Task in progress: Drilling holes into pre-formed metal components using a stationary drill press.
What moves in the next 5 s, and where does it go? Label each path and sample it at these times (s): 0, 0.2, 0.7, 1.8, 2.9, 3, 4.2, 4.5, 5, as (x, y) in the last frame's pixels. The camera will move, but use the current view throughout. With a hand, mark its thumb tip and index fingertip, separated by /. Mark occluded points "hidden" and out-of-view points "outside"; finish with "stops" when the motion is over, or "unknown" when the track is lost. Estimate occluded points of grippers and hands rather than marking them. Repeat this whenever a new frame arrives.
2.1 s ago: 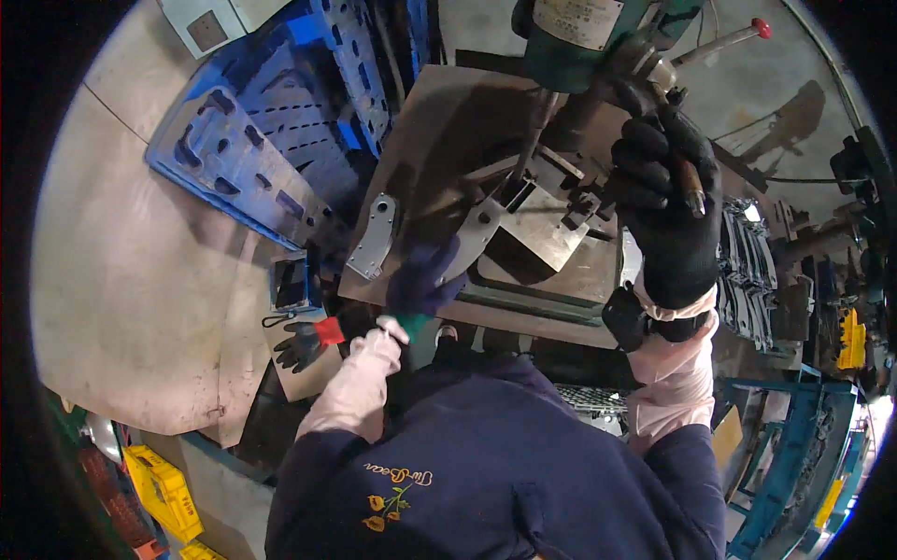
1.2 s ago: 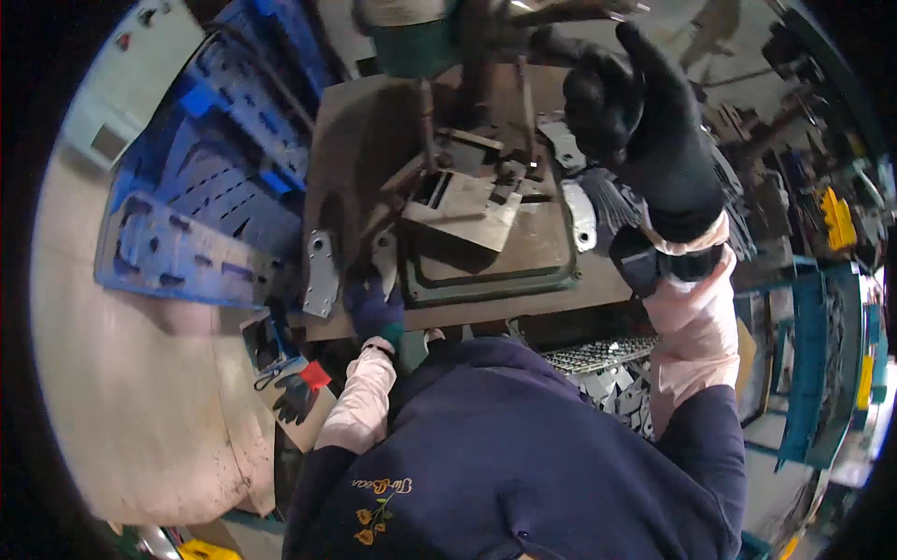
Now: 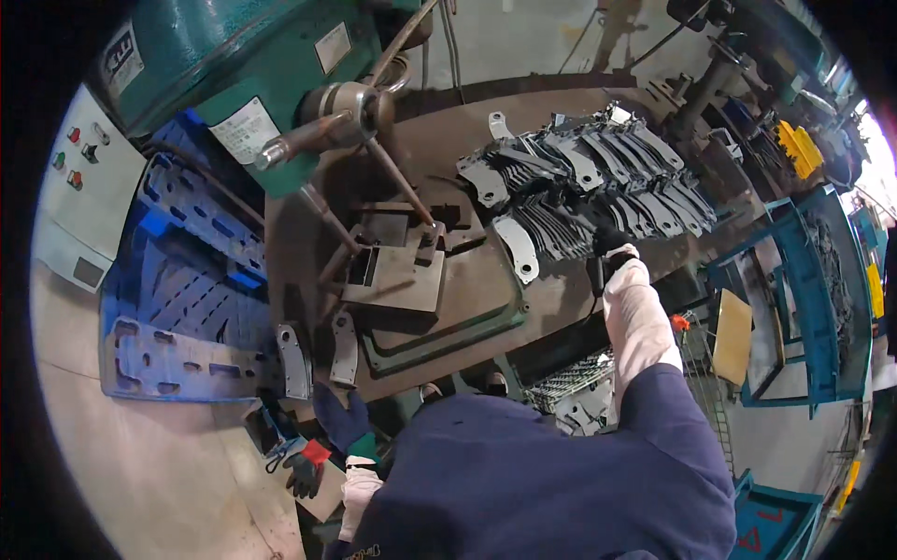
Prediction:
three-spoke drill press feed handle: (362, 112) (362, 112) (362, 112) (344, 117) (371, 109) (372, 108) (415, 91) (414, 89) (432, 80)
curved gray metal plate: hidden (569, 230) (513, 263) (359, 298) (357, 281) stops
left hand: (351, 396)/(319, 385) (355, 390)/(327, 377) (387, 337)/(379, 310) (379, 327)/(354, 300) (377, 308)/(352, 283) stops
right hand: (588, 239)/(592, 230) (581, 246)/(586, 242) (569, 266)/(566, 259) (415, 72)/(348, 125) (379, 208)/(360, 233) (381, 206)/(363, 234) (413, 183)/(410, 183) (421, 176)/(414, 175) (440, 145)/(436, 141)

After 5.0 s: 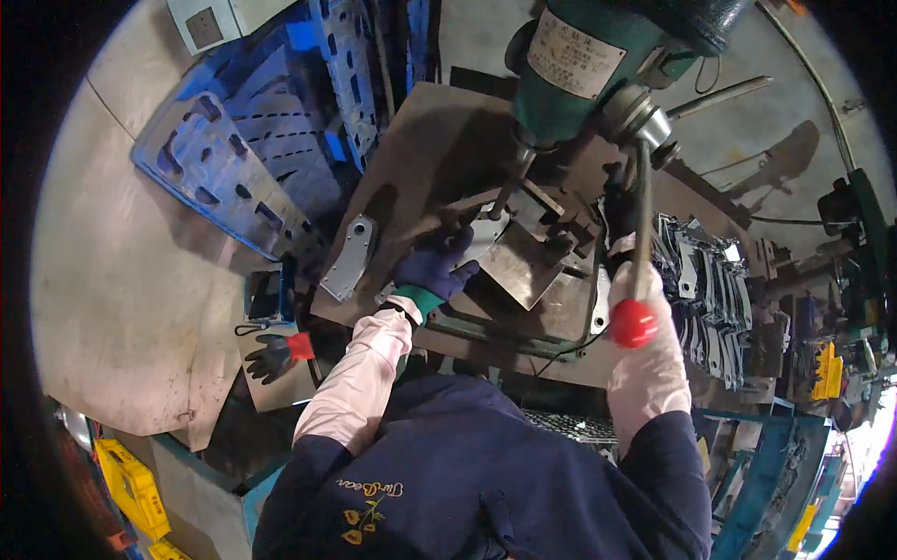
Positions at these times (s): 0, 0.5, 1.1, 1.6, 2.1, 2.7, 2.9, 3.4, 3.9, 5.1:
three-spoke drill press feed handle: (642, 123) (630, 158) (612, 198) (639, 126) stops
curved gray metal plate: (481, 237) (481, 237) (466, 269) (385, 284) (416, 273) (417, 269) (416, 275) (415, 276) (415, 276) hidden
curved gray metal plate: hidden hidden hidden hidden hidden hidden hidden hidden (642, 310) (475, 256)
left hand: (473, 269)/(468, 231) (471, 265)/(468, 227) (440, 307)/(443, 265) (378, 323)/(367, 291) (417, 300)/(402, 271) (414, 302)/(395, 272) (410, 305)/(389, 267) (370, 329)/(344, 299) (404, 319)/(390, 290) (464, 290)/(459, 253)
right hand: (612, 177)/(611, 171) (555, 238)/(547, 227) (705, 242)/(702, 220) (619, 274)/(614, 258) (630, 317)/(608, 309) (622, 342)/(622, 338) (606, 335)/(599, 334) (638, 331)/(640, 334) (636, 333)/(635, 331) (682, 211)/(624, 201)

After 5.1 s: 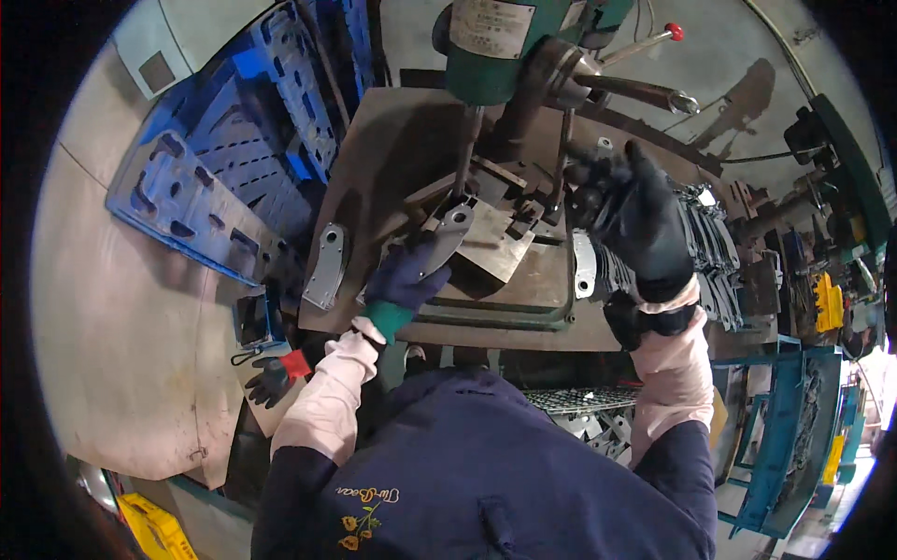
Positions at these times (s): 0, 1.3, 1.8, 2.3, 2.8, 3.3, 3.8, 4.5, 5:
three-spoke drill press feed handle: (575, 77) (586, 87) (586, 89) (587, 89) (589, 88) (604, 87) (580, 80) stops
curved gray metal plate: (446, 239) (450, 223) (450, 222) (451, 224) (449, 223) (452, 220) (449, 223) (379, 272) (392, 266)
left hand: (441, 275)/(430, 240) (444, 256)/(434, 214) (440, 256)/(432, 214) (444, 256)/(434, 217) (443, 255)/(437, 216) (448, 253)/(440, 215) (443, 255)/(434, 215) (385, 305)/(367, 275) (399, 298)/(381, 273)
right hand: (629, 145)/(569, 147) (530, 187)/(522, 191) (545, 169)/(531, 172) (551, 167)/(544, 157) (574, 147)/(565, 138) (578, 133)/(569, 131) (535, 172)/(506, 164) (585, 114)/(534, 102) (651, 108)/(596, 95)

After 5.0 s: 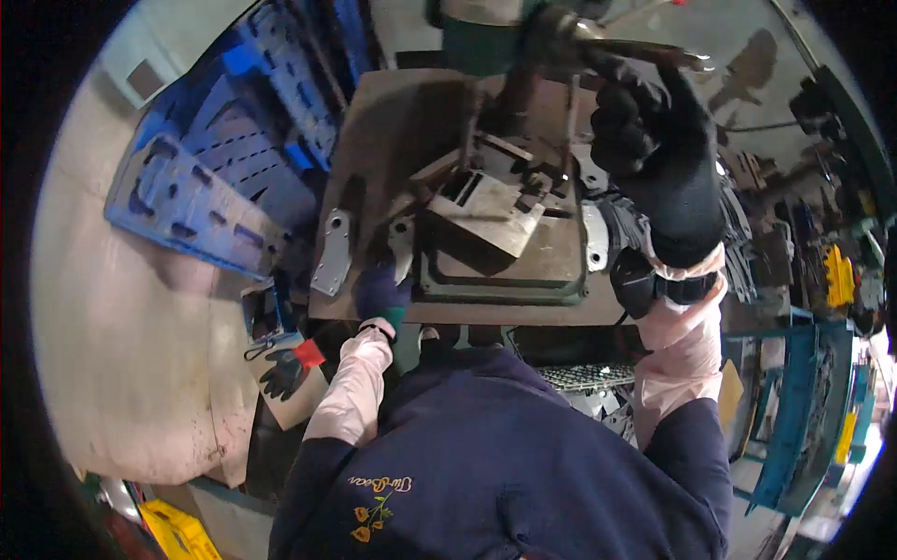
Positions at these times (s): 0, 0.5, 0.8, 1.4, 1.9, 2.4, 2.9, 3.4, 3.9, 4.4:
curved gray metal plate: hidden hidden hidden (638, 227) (532, 284) (459, 217) (455, 197) stops
left hand: (409, 279)/(390, 256) (404, 284)/(384, 255) (393, 289)/(371, 257) (409, 279)/(393, 252) (487, 276)/(519, 275) (454, 262)/(443, 227) (455, 232)/(441, 194) stops
right hand: (660, 70)/(602, 59) (638, 267)/(643, 264) (649, 268)/(657, 258) (643, 267)/(644, 250) (594, 279)/(583, 273) (642, 127)/(590, 120) (644, 42)/(612, 46) (580, 139)/(542, 120) (544, 140)/(533, 144) (555, 133)/(545, 133)

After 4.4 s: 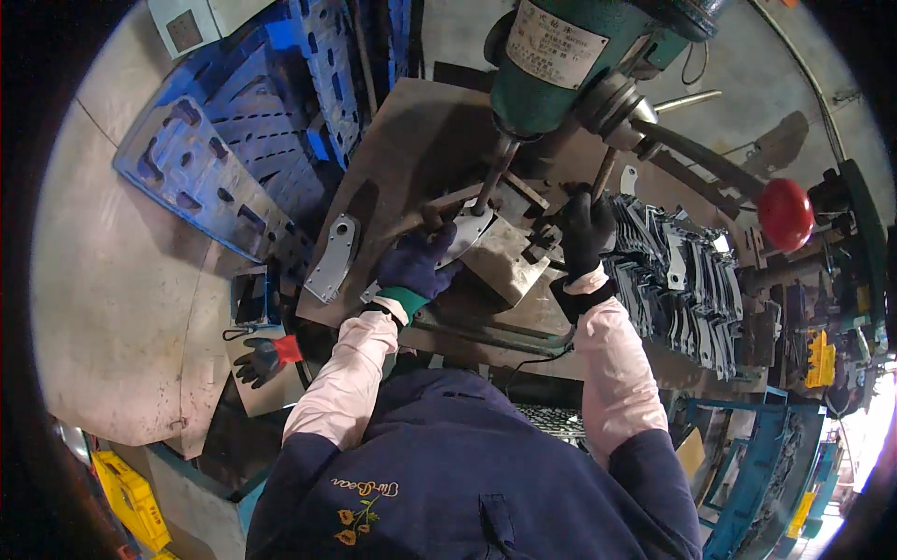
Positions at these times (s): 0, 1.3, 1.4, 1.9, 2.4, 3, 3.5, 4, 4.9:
three-spoke drill press feed handle: (626, 118) (655, 131) (639, 123) (621, 115) stops
curved gray metal plate: (465, 232) (480, 232) (470, 232) (462, 234) (461, 256) (398, 271) (402, 270) (398, 267) (380, 286)
left hand: (452, 264)/(449, 224) (459, 264)/(459, 227) (456, 265)/(456, 227) (455, 264)/(451, 228) (447, 288)/(447, 249) (399, 301)/(386, 266) (400, 298)/(386, 274) (396, 298)/(379, 265) (428, 315)/(420, 279)
right hand: (578, 193)/(569, 190) (618, 148)/(624, 139) (616, 145)/(622, 135) (561, 202)/(552, 196) (682, 122)/(626, 98) (691, 115)/(668, 132) (699, 182)/(660, 183) (638, 328)/(644, 325) (657, 316)/(661, 311)

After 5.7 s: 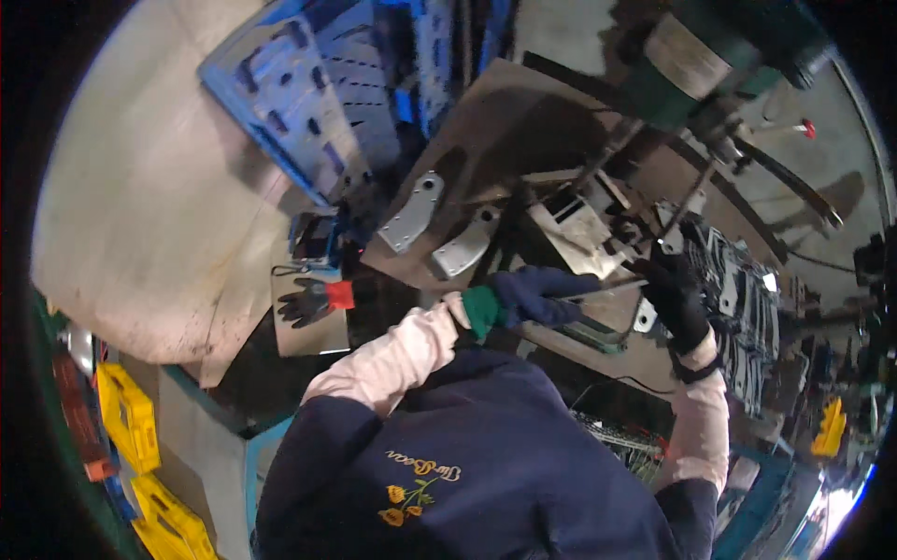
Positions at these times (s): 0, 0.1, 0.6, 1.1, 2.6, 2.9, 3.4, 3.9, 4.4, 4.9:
curved gray metal plate: (598, 290) (587, 284) (546, 223) (551, 212) (552, 214) (551, 212) (549, 212) (551, 215) (544, 218) (457, 231)
left hand: (570, 320)/(591, 288) (560, 315)/(578, 286) (534, 254)/(534, 216) (536, 243)/(541, 204) (533, 241)/(541, 208) (535, 241)/(541, 206) (538, 243)/(539, 206) (537, 240)/(541, 204) (529, 248)/(535, 211) (447, 266)/(440, 231)
right hand: (647, 288)/(642, 259) (636, 277)/(632, 249) (802, 196)/(754, 174) (791, 173)/(775, 156) (664, 201)/(658, 195) (677, 184)/(674, 179) (668, 188)/(666, 184) (666, 214)/(642, 200) (785, 152)/(738, 117) (790, 146)/(729, 103)

